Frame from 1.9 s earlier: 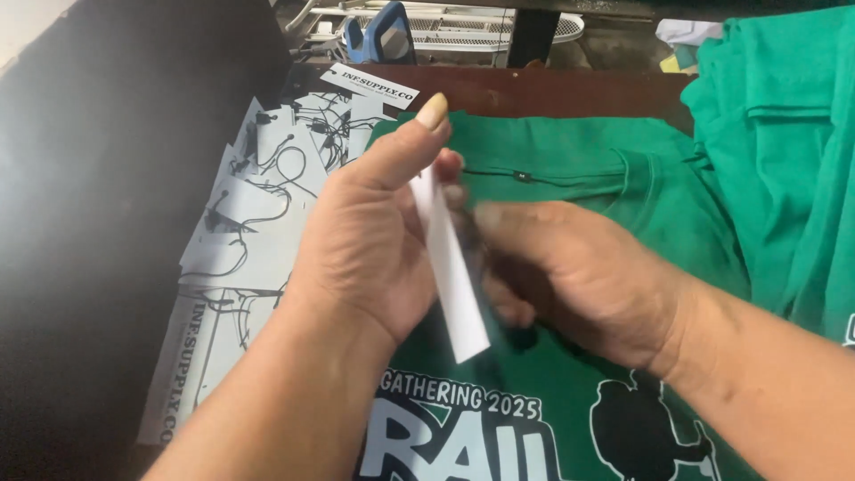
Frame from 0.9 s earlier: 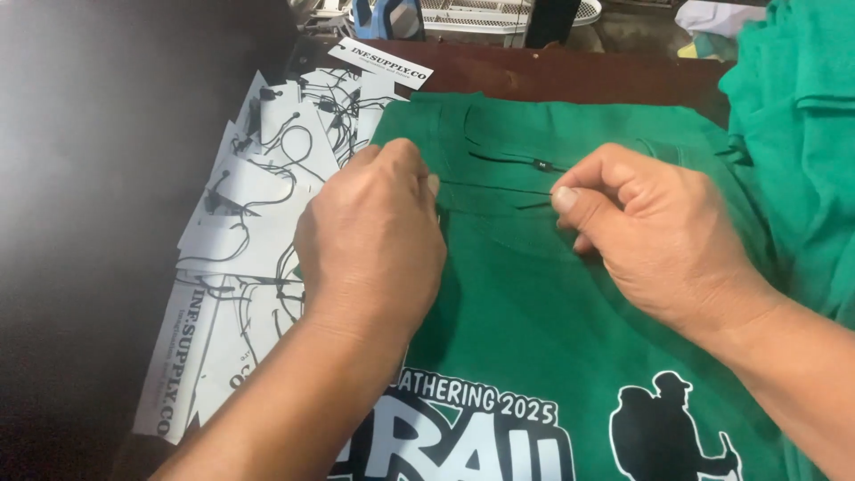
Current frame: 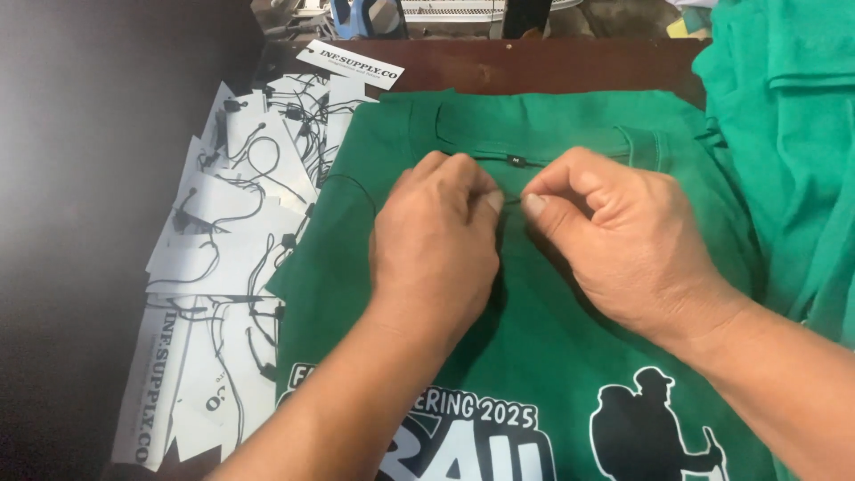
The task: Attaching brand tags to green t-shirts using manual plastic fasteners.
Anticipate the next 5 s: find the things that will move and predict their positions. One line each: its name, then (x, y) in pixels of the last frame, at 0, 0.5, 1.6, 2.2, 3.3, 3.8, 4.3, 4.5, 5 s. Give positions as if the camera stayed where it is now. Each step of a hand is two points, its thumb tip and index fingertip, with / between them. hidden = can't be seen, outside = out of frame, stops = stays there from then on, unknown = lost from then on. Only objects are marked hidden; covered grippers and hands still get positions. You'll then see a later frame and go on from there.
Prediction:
white hang tag with black string fastener: (385, 274) (385, 301) (407, 311) (409, 308) (414, 307) (413, 307) stops
left hand: (487, 198)/(482, 207) (525, 201)/(516, 197) (461, 169)/(454, 181) (493, 165)/(484, 171) (488, 127)/(486, 141) (485, 119)/(481, 140) (498, 131)/(493, 150) (499, 130)/(491, 151) (511, 139)/(496, 161)
right hand: (535, 202)/(531, 210) (533, 209)/(546, 219) (509, 177)/(512, 172) (533, 157)/(526, 144) (533, 151)/(533, 145) (538, 141)/(538, 143) (509, 135)/(524, 140) (512, 133)/(529, 142) (521, 144)/(530, 153)

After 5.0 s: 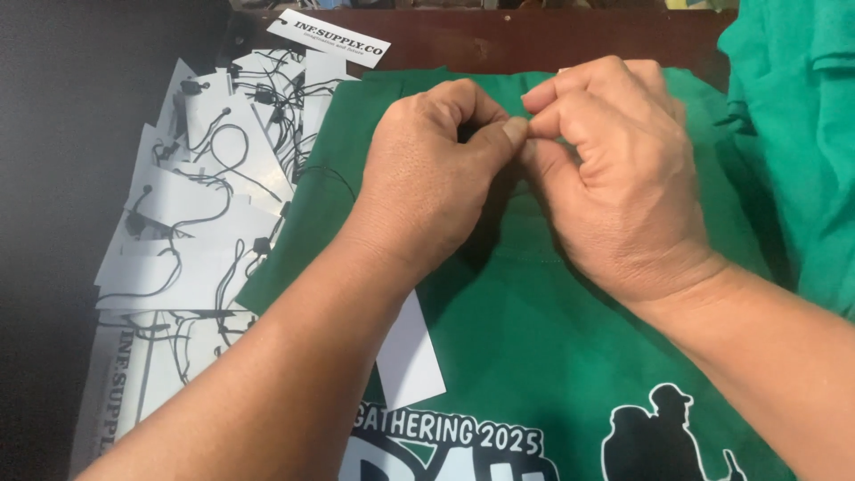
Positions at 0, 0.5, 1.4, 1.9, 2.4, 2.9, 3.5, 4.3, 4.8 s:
left hand: (517, 128)/(500, 155) (482, 100)/(470, 131) (485, 102)/(479, 129) (483, 110)/(481, 132) (491, 117)/(487, 133) (492, 113)/(487, 134) (493, 116)/(488, 138) (500, 114)/(495, 136) (498, 109)/(496, 134)
right hand: (529, 135)/(541, 145) (530, 152)/(531, 139) (547, 126)/(558, 137) (544, 131)/(549, 139) (542, 131)/(549, 140) (543, 130)/(545, 139) (542, 135)/(541, 143) (545, 137)/(540, 139) (544, 135)/(539, 134)

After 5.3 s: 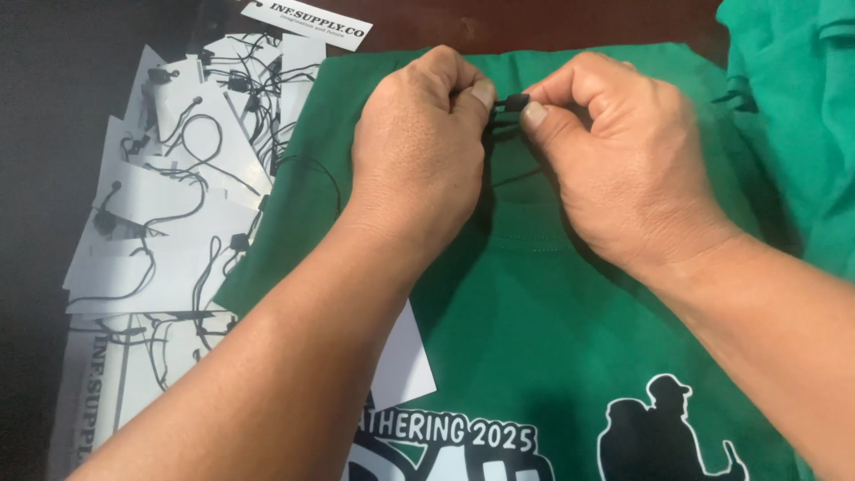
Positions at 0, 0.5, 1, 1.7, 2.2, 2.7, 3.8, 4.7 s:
left hand: (479, 86)/(479, 113) (472, 85)/(476, 106) (484, 90)/(490, 117) (481, 61)/(477, 111) (483, 125)/(481, 130) (491, 108)/(481, 128) (485, 96)/(479, 116) (489, 92)/(471, 124)
right hand: (535, 111)/(529, 111) (530, 113)/(523, 113) (530, 113)/(520, 113) (526, 117)/(520, 114) (530, 114)/(520, 113) (529, 115)/(520, 114) (523, 123)/(529, 123) (518, 127)/(525, 131)

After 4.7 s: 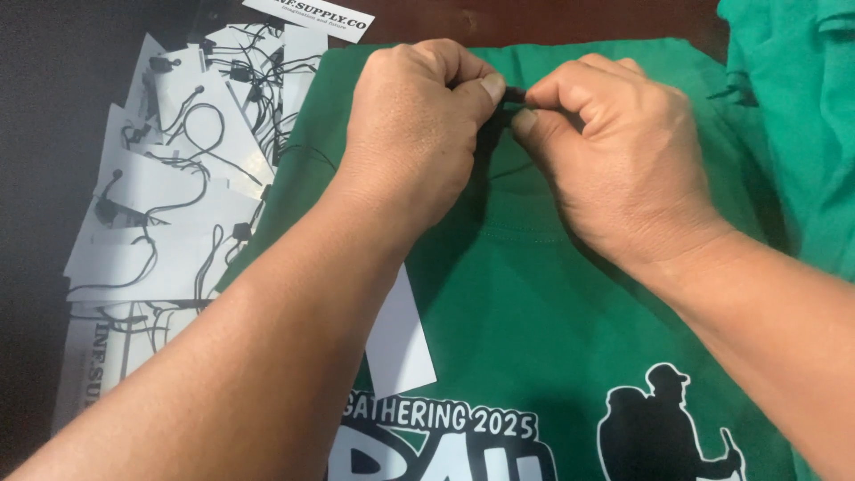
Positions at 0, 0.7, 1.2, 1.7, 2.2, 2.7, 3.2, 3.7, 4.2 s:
left hand: (493, 84)/(476, 115) (477, 96)/(472, 113) (499, 82)/(480, 111) (512, 88)/(517, 99) (502, 109)/(502, 124) (461, 46)/(464, 71) (488, 92)/(479, 110) (493, 77)/(477, 106) (502, 82)/(486, 114)

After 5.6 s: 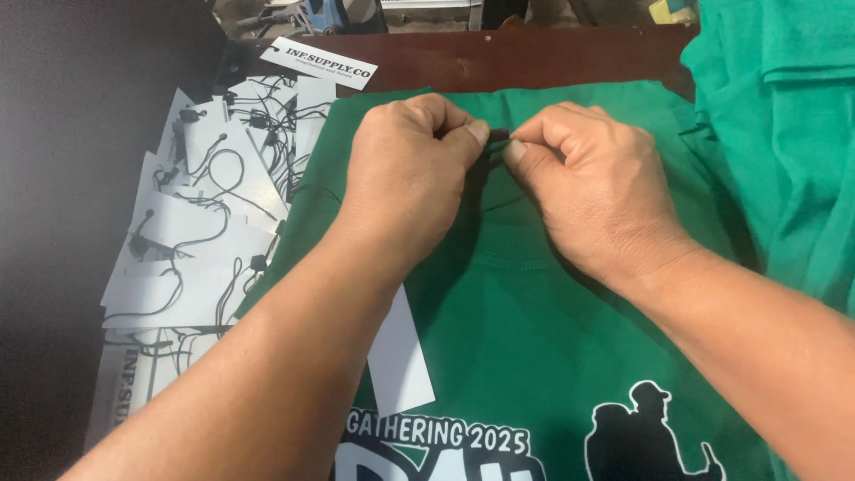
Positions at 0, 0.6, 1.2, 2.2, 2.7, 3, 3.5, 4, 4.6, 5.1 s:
left hand: (480, 126)/(465, 157) (469, 147)/(469, 161) (476, 141)/(470, 160) (489, 128)/(494, 151) (479, 123)/(481, 143) (473, 121)/(479, 140) (451, 107)/(473, 133) (469, 122)/(463, 147) (481, 117)/(478, 145) (481, 125)/(479, 149)
right hand: (517, 150)/(517, 161) (512, 156)/(516, 162) (516, 155)/(512, 162) (511, 154)/(513, 161) (500, 147)/(512, 161) (502, 139)/(515, 172) (508, 148)/(517, 160) (505, 150)/(517, 165) stops

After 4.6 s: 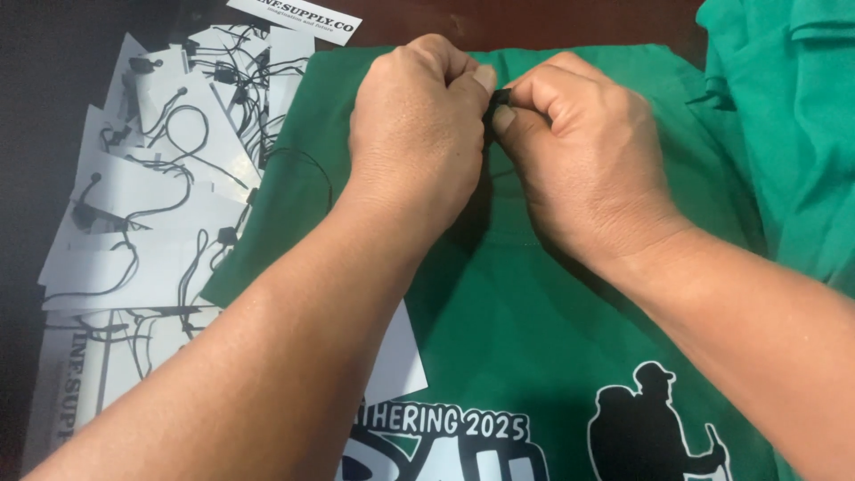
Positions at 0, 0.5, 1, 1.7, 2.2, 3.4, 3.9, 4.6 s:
left hand: (481, 72)/(477, 104) (481, 81)/(477, 110) (482, 84)/(476, 110) (478, 80)/(476, 106) (471, 97)/(461, 116) (485, 67)/(451, 119) (479, 104)/(479, 122) (472, 36)/(481, 92)
right hand: (500, 111)/(514, 134) (503, 113)/(505, 130) (518, 96)/(521, 113) (511, 123)/(515, 121) (520, 113)/(518, 112) (513, 105)/(514, 124) (507, 124)/(510, 126) (508, 122)/(514, 127)

